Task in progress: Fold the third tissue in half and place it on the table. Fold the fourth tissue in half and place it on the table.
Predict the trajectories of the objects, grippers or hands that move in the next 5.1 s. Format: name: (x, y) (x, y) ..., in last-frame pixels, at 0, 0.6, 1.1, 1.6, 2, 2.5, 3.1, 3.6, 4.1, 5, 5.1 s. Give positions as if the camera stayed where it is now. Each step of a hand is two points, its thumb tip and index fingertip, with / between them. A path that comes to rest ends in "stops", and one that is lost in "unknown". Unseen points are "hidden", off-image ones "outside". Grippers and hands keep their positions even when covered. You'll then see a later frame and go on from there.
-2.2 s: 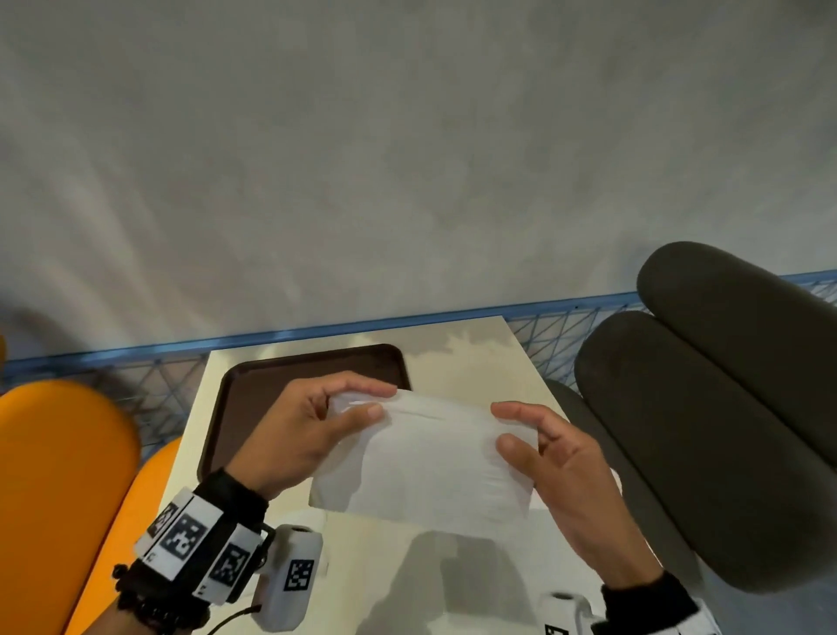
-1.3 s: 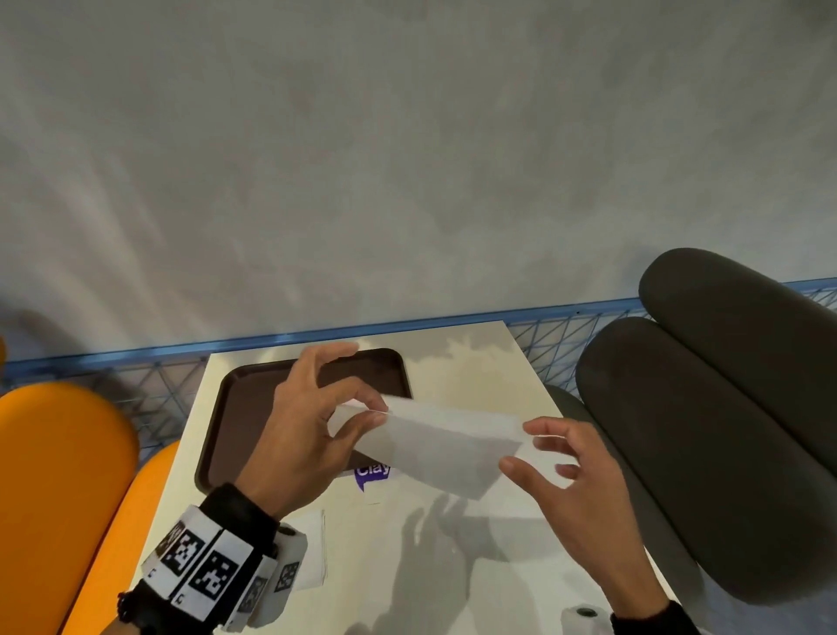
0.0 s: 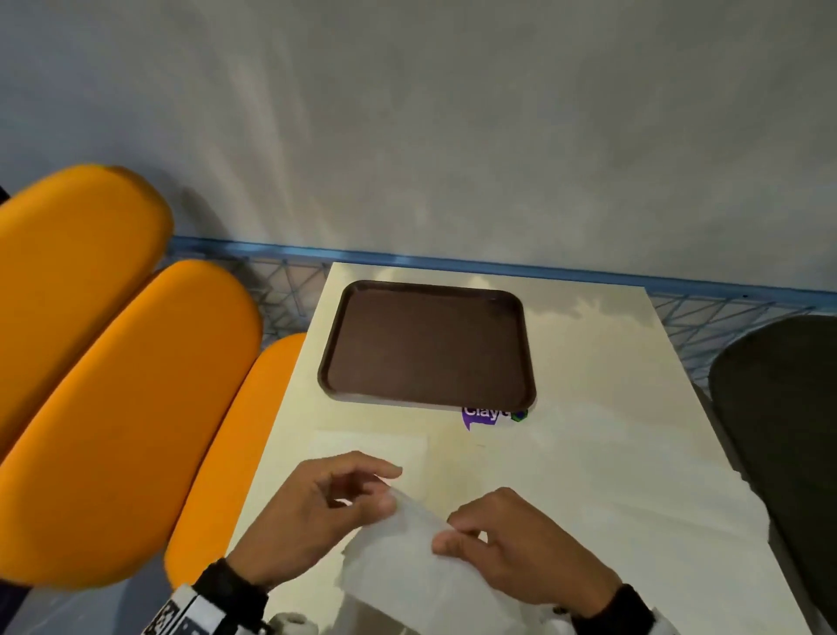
white paper tissue: (421, 573) (360, 460) (363, 457) (379, 462) stops
white paper tissue: hidden hidden hidden hidden hidden (625, 571) (626, 540) (638, 532) (641, 489) (660, 511) (634, 511)
left hand: (396, 499)/(402, 478) (322, 453)/(316, 468) (318, 455)/(312, 463) (344, 471)/(346, 449) (503, 526)/(504, 511) (589, 608)/(577, 577) (642, 553)/(598, 529) (618, 472)/(610, 488) (567, 449)/(568, 443) (597, 408)/(580, 365) (618, 464)/(604, 390)
right hand: (429, 533)/(471, 559) (407, 468)/(418, 481) (425, 449)/(423, 460) (425, 461)/(439, 464) (592, 556)/(604, 546) (595, 505)/(630, 500) (651, 501)/(650, 511) (666, 501)/(688, 461) (693, 475)/(674, 460) (691, 466)/(681, 472) (682, 482)/(680, 497)

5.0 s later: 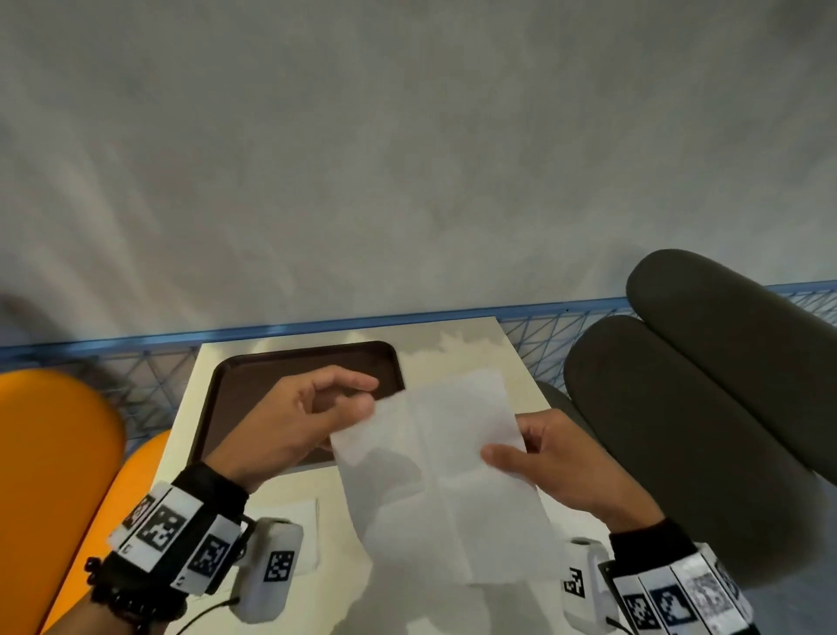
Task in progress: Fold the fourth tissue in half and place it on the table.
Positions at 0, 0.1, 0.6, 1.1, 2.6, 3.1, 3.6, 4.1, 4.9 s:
white paper tissue: (442, 482) (433, 490) (425, 484) (389, 492) (236, 582) (230, 539) (233, 537) (263, 540) (263, 540)
left hand: (368, 411)/(379, 385) (410, 455)/(409, 402) (408, 450)/(424, 446) (333, 425)/(357, 436) (215, 569)/(228, 558) (195, 553)/(171, 567) (196, 547)/(181, 559) (253, 547)/(253, 530) (437, 597)/(435, 565)
right hand: (482, 445)/(475, 451) (477, 459)/(474, 471) (462, 464)/(457, 440) (421, 463)/(448, 479) (260, 567)/(305, 567) (294, 528)/(307, 538) (303, 516)/(316, 533) (357, 517)/(360, 525) (508, 481)/(526, 479)

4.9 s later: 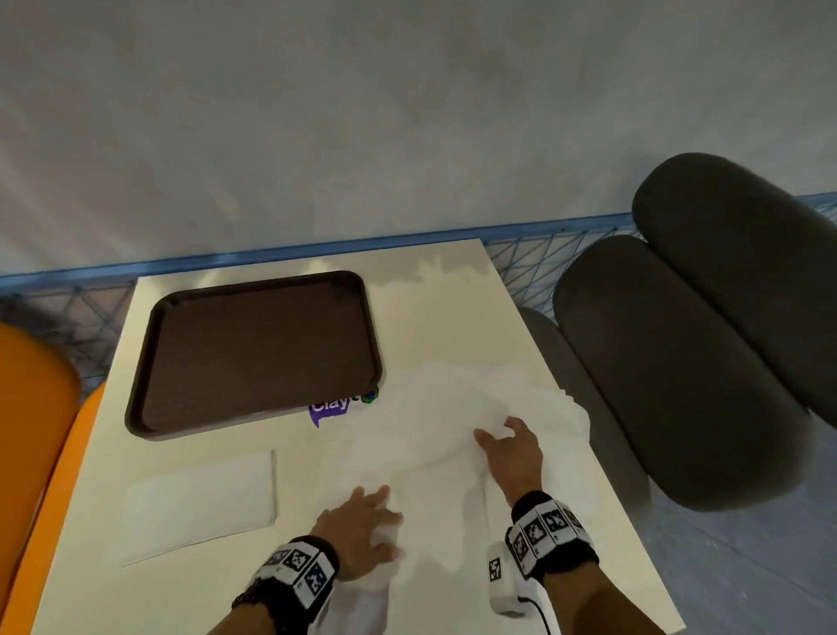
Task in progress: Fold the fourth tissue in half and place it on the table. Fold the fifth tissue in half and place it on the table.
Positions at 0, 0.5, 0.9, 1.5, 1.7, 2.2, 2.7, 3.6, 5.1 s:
white paper tissue: (477, 465) (491, 418) (477, 471) (369, 492) (359, 484) (304, 495) (230, 534) (229, 588) (191, 503)
left hand: (399, 549)/(401, 513) (444, 454)/(414, 387) (442, 455)/(444, 397) (278, 431)/(307, 401) (257, 456)/(288, 401) (51, 397)/(179, 428) (265, 501)/(275, 454) (156, 501)/(163, 507) (186, 517)/(182, 501)
right hand: (480, 429)/(501, 424) (514, 402)/(520, 376) (603, 409)/(568, 364) (480, 438)/(464, 398) (470, 439)/(451, 406) (476, 452)/(480, 487) (272, 490)/(288, 487) (274, 547)/(319, 558) (244, 499)/(249, 478)

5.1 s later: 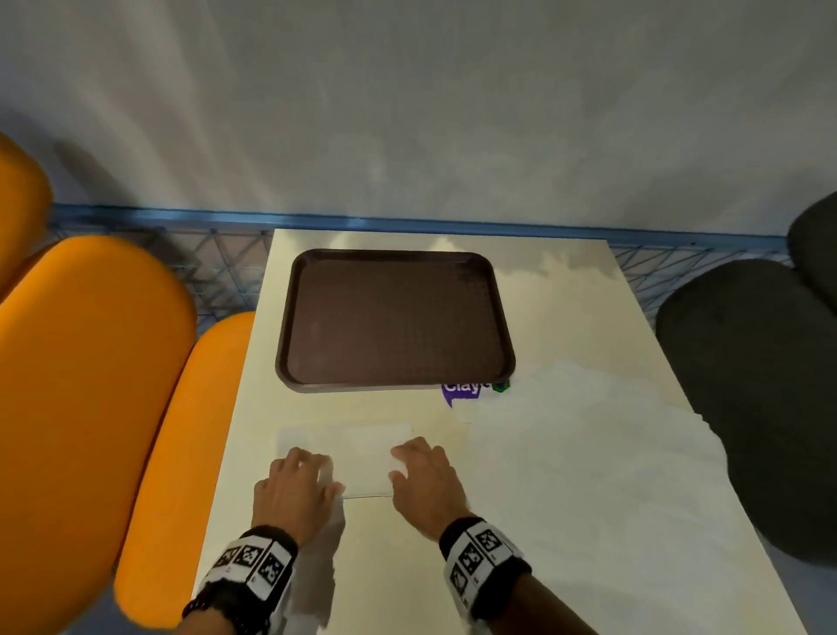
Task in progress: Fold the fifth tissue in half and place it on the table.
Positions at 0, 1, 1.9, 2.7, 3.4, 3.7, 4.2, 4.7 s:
white paper tissue: hidden (579, 562) (753, 519) (766, 469) (742, 513) (729, 517) (717, 539) (590, 543)
left hand: (340, 472)/(331, 455) (561, 566)/(542, 484) (678, 466)/(672, 454) (613, 398)/(639, 411) (716, 464)/(760, 420) (784, 525)/(744, 436) (683, 453)/(671, 457) (513, 412)/(514, 401)
right hand: (394, 466)/(392, 446) (574, 532)/(587, 536) outside/(801, 467) (777, 485)/(806, 489) (733, 480)/(700, 435) (714, 466)/(684, 483) (682, 489)/(673, 495) (580, 480)/(636, 499)

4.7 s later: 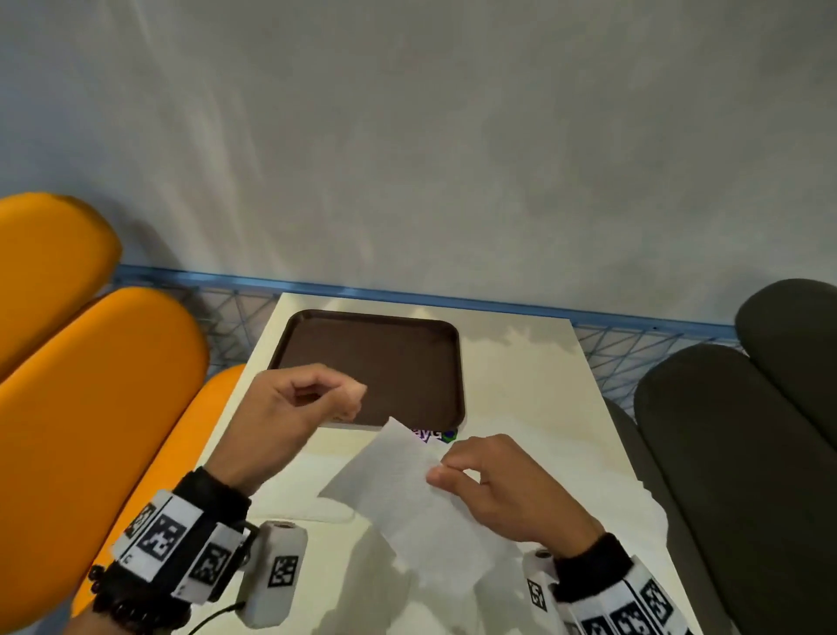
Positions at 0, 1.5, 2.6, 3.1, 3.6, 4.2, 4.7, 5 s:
white paper tissue: (418, 508) (272, 457) (333, 492) stops
white paper tissue: hidden hidden (518, 596) (578, 537) (589, 586) (545, 450) (499, 455) (470, 471)
left hand: (362, 393)/(367, 388) (251, 469)/(237, 464) (499, 625)/(503, 575) (530, 481)/(489, 436) (564, 566)/(593, 467) (511, 421)/(509, 411) (421, 397)/(439, 386) (433, 391)/(427, 398)
right hand: (427, 465)/(473, 488) (344, 476)/(357, 479) (520, 572)/(543, 577) (613, 511)/(597, 482) (614, 530)/(591, 499) (596, 488)/(583, 465) (570, 453)/(565, 433) (594, 485)/(581, 482)

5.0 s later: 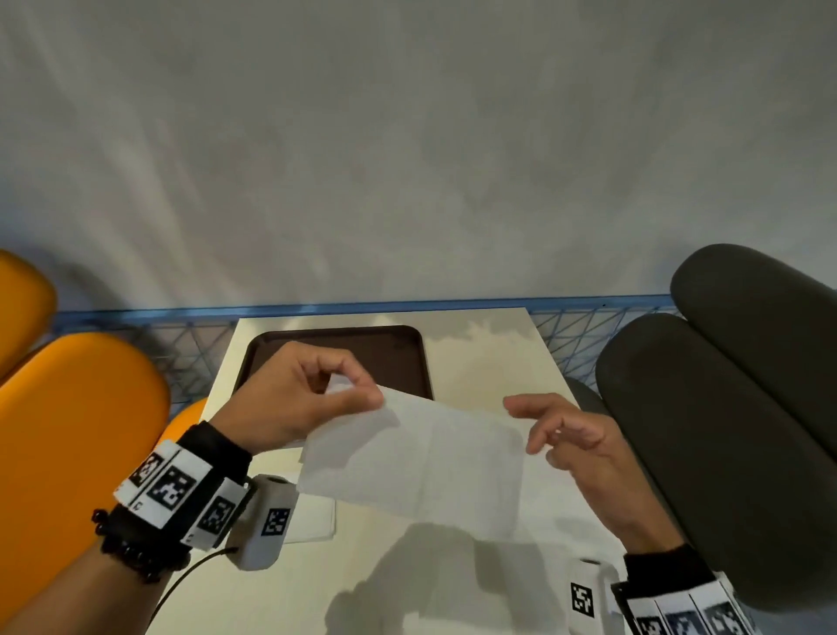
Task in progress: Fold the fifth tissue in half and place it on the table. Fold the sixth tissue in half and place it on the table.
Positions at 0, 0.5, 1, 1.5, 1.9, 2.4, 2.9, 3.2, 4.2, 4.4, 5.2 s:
white paper tissue: (416, 458) (392, 468) (374, 497) (313, 525) (271, 533) (272, 508) (269, 510) (269, 510) (269, 510) (269, 510) hidden
white paper tissue: hidden hidden hidden hidden hidden hidden hidden hidden (522, 601) (537, 599) (466, 442)
left hand: (379, 391)/(377, 399) (406, 433)/(416, 405) (372, 449)/(373, 456) (276, 468)/(287, 435) (224, 528)/(224, 541) (219, 516)/(201, 526) (241, 515)/(250, 494) (353, 513)/(354, 500) (506, 586)/(487, 499) (508, 562)/(498, 552) (369, 358)/(429, 391)
right hand: (545, 455)/(531, 454) (403, 441)/(429, 469) (451, 515)/(447, 486) (334, 494)/(373, 522) (315, 532)/(319, 540) (318, 494)/(325, 508) (300, 507)/(308, 490) (404, 521)/(411, 537) (529, 584)/(551, 583) (557, 567)/(570, 563) (496, 447)/(486, 410)

